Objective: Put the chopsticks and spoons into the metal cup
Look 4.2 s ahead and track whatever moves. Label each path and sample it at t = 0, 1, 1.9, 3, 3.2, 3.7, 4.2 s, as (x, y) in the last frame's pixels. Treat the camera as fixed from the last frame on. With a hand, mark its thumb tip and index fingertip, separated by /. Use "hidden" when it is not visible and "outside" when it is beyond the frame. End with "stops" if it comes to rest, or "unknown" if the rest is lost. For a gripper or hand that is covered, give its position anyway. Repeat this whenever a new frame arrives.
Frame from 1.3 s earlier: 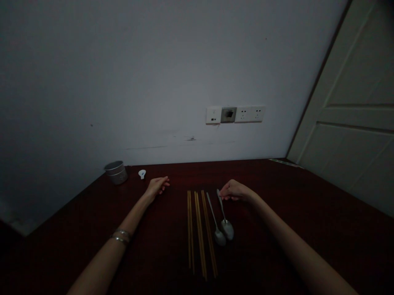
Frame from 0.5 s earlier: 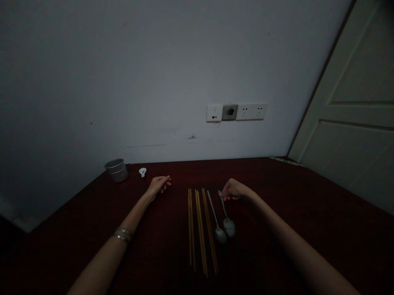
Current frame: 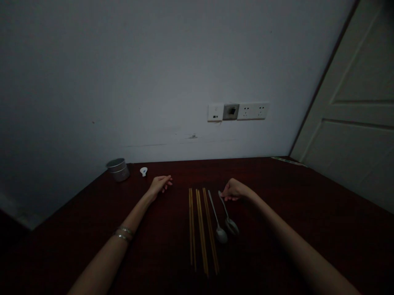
white ceramic spoon: (144, 171) (143, 172) (170, 148) (199, 209) (200, 207) (236, 203) (236, 209)
left hand: (171, 176)/(172, 180) (145, 172)/(145, 180) (161, 159)/(162, 164) (192, 182)/(185, 192) (193, 178)/(189, 189) (172, 165)/(173, 173) (167, 171)/(169, 178)
right hand: (217, 196)/(225, 199) (231, 177)/(233, 185) (233, 173)/(233, 180) (192, 193)/(193, 195) (194, 191)/(195, 194) (231, 191)/(235, 196) (230, 197)/(236, 203)

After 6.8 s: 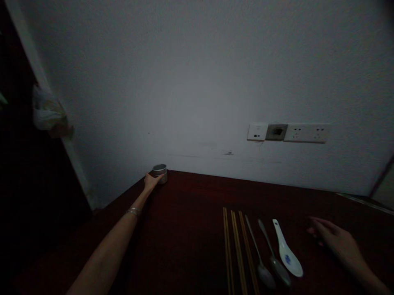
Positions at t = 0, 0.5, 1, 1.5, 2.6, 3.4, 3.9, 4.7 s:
metal cup: (160, 174) (167, 171) (174, 168) (238, 181) (250, 192) stops
right hand: (312, 220)/(309, 219) (311, 220)/(309, 220) (310, 219)/(307, 220) (311, 218)/(306, 217) (310, 218)/(305, 218) (309, 218)/(304, 218) (301, 220)/(297, 218) (293, 222)/(292, 213)

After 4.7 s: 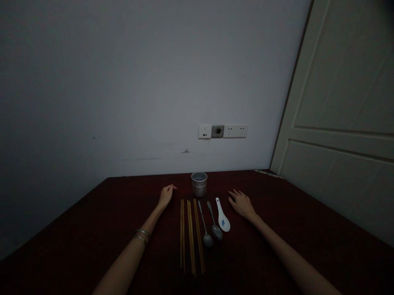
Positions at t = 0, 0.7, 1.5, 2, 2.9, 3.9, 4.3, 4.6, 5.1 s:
pair of wooden chopsticks: (182, 233) (182, 233) (182, 233) (182, 233) (186, 199) (193, 192) stops
left hand: (172, 185)/(176, 189) (173, 185)/(176, 189) (184, 207)/(178, 210) (186, 210)/(182, 210) (188, 174)/(185, 179) (195, 171)/(193, 174) (196, 171)/(196, 171) (195, 170)/(195, 170) (199, 175)/(201, 174)
right hand: (229, 198)/(229, 192) (229, 198)/(229, 192) (229, 199)/(229, 193) (229, 199)/(229, 193) (227, 182)/(224, 180) (191, 187)/(188, 188) (193, 191)/(188, 189) (198, 185)/(193, 181) (199, 169)/(195, 165)

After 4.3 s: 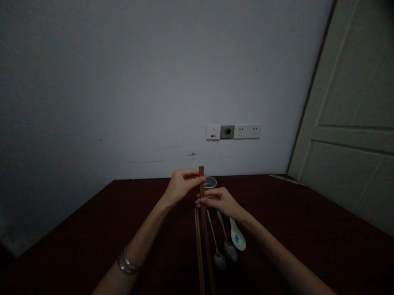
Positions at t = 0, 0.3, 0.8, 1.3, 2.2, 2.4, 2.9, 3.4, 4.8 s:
pair of wooden chopsticks: (203, 207) (201, 205) (204, 206) (208, 205) (208, 204) (204, 185) (205, 153) (207, 165) (207, 170)
left hand: (206, 178)/(205, 178) (204, 178)/(205, 177) (209, 183)/(212, 182) (210, 185)/(213, 184) (210, 184)/(212, 182) (204, 165)/(204, 166) (204, 135)/(203, 137) (207, 151)/(206, 152) (206, 159)/(205, 158)
right hand: (202, 202)/(196, 199) (208, 195)/(202, 189) (209, 177)/(204, 172) (210, 178)/(205, 175) (213, 175)/(208, 170) (232, 163)/(228, 160) (247, 187)/(244, 188) (246, 187)/(243, 191) (246, 187)/(243, 192)

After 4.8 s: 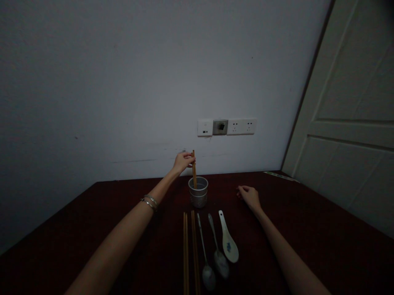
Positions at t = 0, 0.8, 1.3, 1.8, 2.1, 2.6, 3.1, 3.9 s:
pair of wooden chopsticks: (186, 254) (186, 254) (186, 254) (186, 254) (189, 257) (189, 255) (186, 230) (191, 212)
left hand: (196, 158)/(195, 157) (186, 163)/(183, 161) (182, 209)/(180, 211) (185, 226)/(180, 229) (188, 227)/(182, 228) (191, 223)/(185, 224) (185, 192)/(181, 199) (191, 181)/(190, 176)
right hand: (239, 187)/(237, 191) (239, 188)/(237, 191) (239, 189)/(236, 193) (236, 210)/(231, 204) (236, 215)/(232, 208) (236, 215)/(232, 208) (227, 200)/(223, 194) (183, 212)/(180, 206)

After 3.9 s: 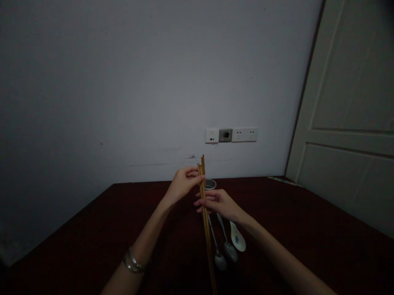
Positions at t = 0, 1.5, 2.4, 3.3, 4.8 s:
pair of wooden chopsticks: (204, 205) (212, 212) (215, 216) (203, 208) (210, 163)
left hand: (205, 177)/(204, 174) (220, 197)/(221, 194) (220, 200)/(225, 197) (206, 186)/(208, 184) (175, 192)/(176, 193)
right hand: (200, 200)/(196, 198) (218, 185)/(213, 181) (218, 187)/(212, 183) (203, 204)/(202, 204) (208, 157)/(208, 159)

